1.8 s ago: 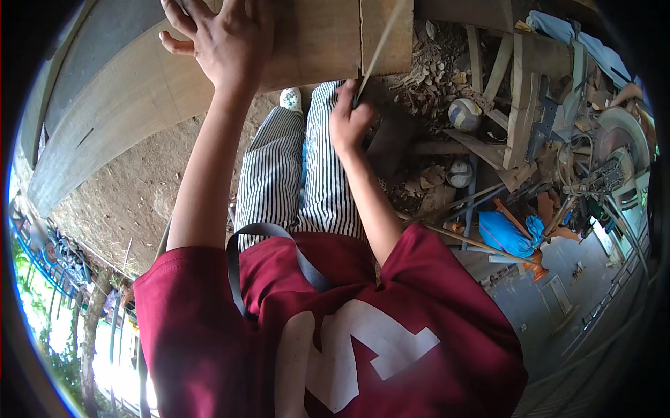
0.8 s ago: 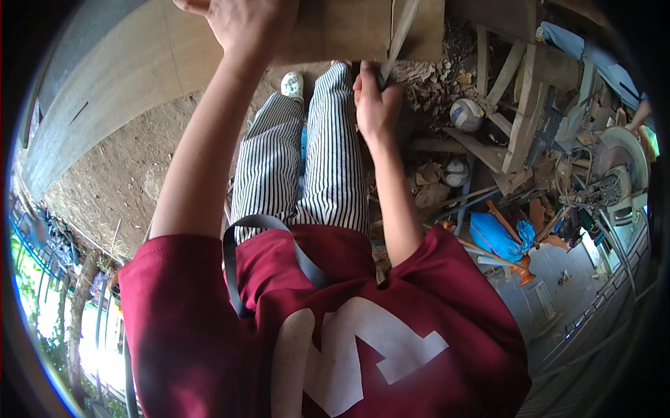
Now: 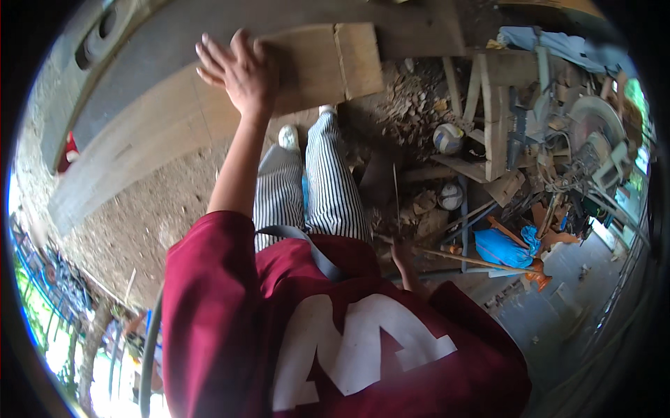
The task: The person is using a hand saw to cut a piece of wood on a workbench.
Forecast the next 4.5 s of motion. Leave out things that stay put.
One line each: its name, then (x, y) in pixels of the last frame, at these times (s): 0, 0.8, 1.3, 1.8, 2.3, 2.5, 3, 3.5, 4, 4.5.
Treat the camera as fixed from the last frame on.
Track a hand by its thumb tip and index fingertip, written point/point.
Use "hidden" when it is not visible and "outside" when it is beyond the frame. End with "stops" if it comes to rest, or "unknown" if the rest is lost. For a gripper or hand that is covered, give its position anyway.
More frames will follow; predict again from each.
hand saw blade: (397, 199) (383, 122) (374, 89) (356, 36) outside outside outside outside outside outside
long wide wooden plank: (188, 115) (168, 122) (144, 116) (137, 88) (138, 83) (134, 88) (131, 93) stops
left hand: (263, 43)/(240, 34) (274, 118)/(263, 66) (234, 76)/(255, 49) (249, 30)/(234, 18) (246, 24)/(233, 13) (247, 25)/(231, 15) (245, 28)/(233, 16) (250, 21)/(236, 17) unknown
right hand: (389, 238)/(396, 242) (416, 153)/(409, 162) (410, 153)/(405, 159) (455, 140)/(447, 142) (341, 16)/(339, 25) (337, 17)/(337, 26) (323, 16)/(322, 31) (333, 11)/(333, 32) (329, 17)/(333, 27) (329, 20)/(330, 25)

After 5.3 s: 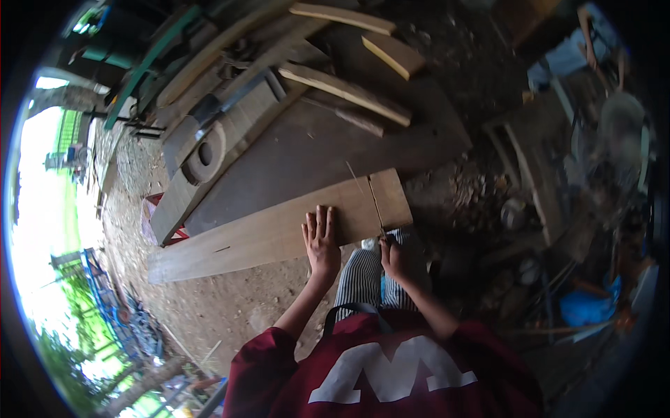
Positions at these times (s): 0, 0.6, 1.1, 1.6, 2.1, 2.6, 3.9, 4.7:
hand saw blade: (365, 200) (365, 185) (389, 174) (393, 164) (387, 172) (382, 174) (443, 208) (368, 176)
long wide wooden plank: (272, 234) (300, 220) (287, 225) (288, 223) (292, 221) stops
left hand: (327, 238)/(329, 210) (345, 236)/(333, 201) (304, 170)/(282, 157) (300, 170)/(282, 156) (301, 168)/(286, 153) (300, 167)/(285, 151) (310, 157)/(285, 145) (305, 165)/(279, 155)
right hand: (382, 244)/(387, 243) (384, 238)/(387, 236) (389, 228)/(389, 228) (394, 225)/(393, 228) (393, 222)/(398, 229) (392, 221)/(395, 233) (418, 239)/(415, 250) (390, 221)/(390, 222)

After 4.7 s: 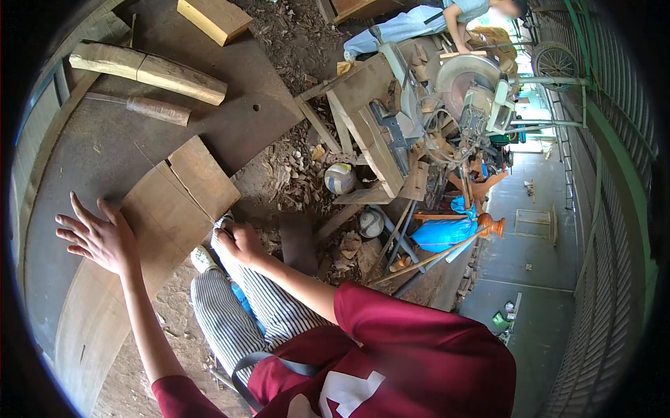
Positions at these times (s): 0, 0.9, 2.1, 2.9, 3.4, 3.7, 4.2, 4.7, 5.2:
hand saw blade: (178, 186) (159, 192) (173, 207) (174, 208) (167, 212) (164, 218) (210, 168) (227, 187) (204, 207)
right hand: (220, 234)/(221, 235) (210, 232)/(214, 235) (205, 231)/(211, 236) (202, 232)/(206, 232) (207, 234)/(202, 226) (203, 238)/(197, 228) (212, 230)/(222, 243) (218, 232)/(225, 240) (216, 236)/(226, 245)

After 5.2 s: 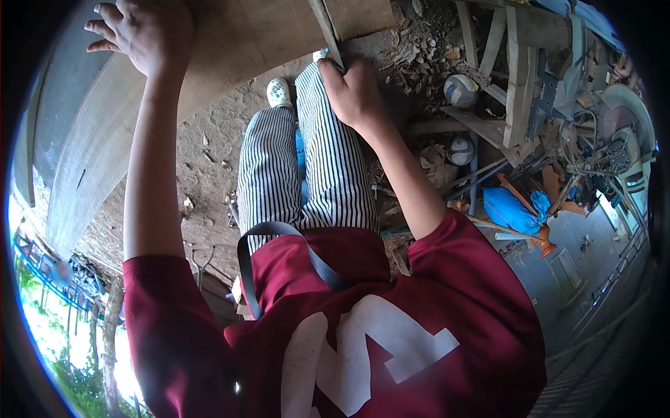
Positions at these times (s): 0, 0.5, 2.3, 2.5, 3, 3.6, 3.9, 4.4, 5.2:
hand saw blade: (326, 26) (336, 25) (352, 27) (393, 19) outside outside outside (349, 59) (354, 10)
right hand: (323, 66)/(330, 82) (323, 63)/(328, 82) (329, 71)/(337, 102) (340, 72)/(340, 102) (336, 60)/(338, 77) (329, 60)/(329, 70) (338, 75)/(339, 97) (348, 109)/(345, 123) (335, 61)/(338, 82)

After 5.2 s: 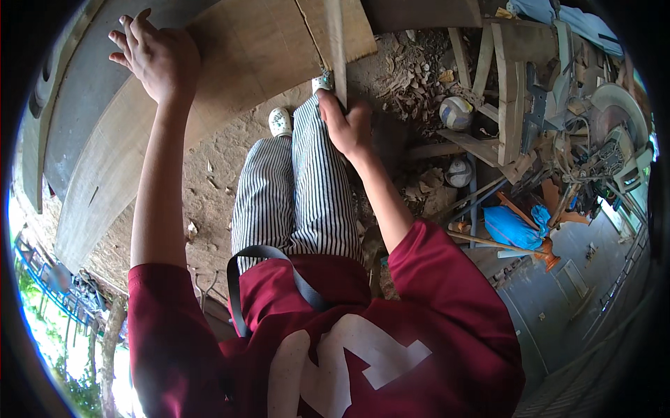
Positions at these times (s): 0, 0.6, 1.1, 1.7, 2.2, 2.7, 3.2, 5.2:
hand saw blade: (336, 44) (342, 46) (345, 45) (313, 13) outside (294, 7) (298, 22) (318, 137)
long wide wooden plank: (148, 116) (148, 116) (146, 115) (144, 113) (143, 113) (144, 106) (138, 108) (128, 133)
right hand: (320, 95)/(325, 114) (319, 89)/(326, 112) (321, 84)/(325, 108) (311, 78)/(315, 93) (310, 72)/(314, 88) (302, 72)/(300, 72) (291, 66)/(296, 54) (363, 164)/(368, 160)

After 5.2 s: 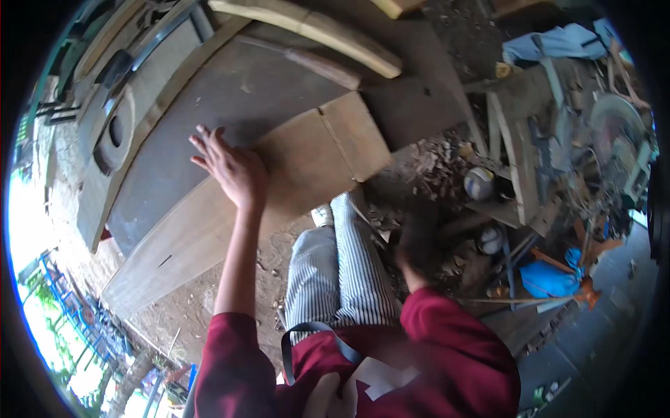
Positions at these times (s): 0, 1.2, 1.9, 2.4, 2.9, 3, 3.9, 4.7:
hand saw blade: (368, 222) (375, 170) (368, 148) (389, 199) (437, 201) (408, 182) (366, 143) (366, 120)
long wide wooden plank: (215, 209) (228, 219) (229, 219) (223, 220) (214, 211) (214, 211) (214, 219) (216, 218)
left hand: (269, 125)/(260, 102) (257, 151)/(250, 131) (256, 151)/(249, 126) (259, 143)/(249, 125) (264, 131)/(247, 115) (266, 133)/(250, 116) (255, 135)/(240, 119) (254, 135)/(240, 121)
right hand: (409, 245)/(413, 242) (386, 244)/(386, 245) (379, 224)/(384, 231) (401, 272)/(405, 274) (435, 267)/(434, 264) (418, 249)/(417, 248) (389, 211)/(396, 208) (387, 200)/(393, 208)

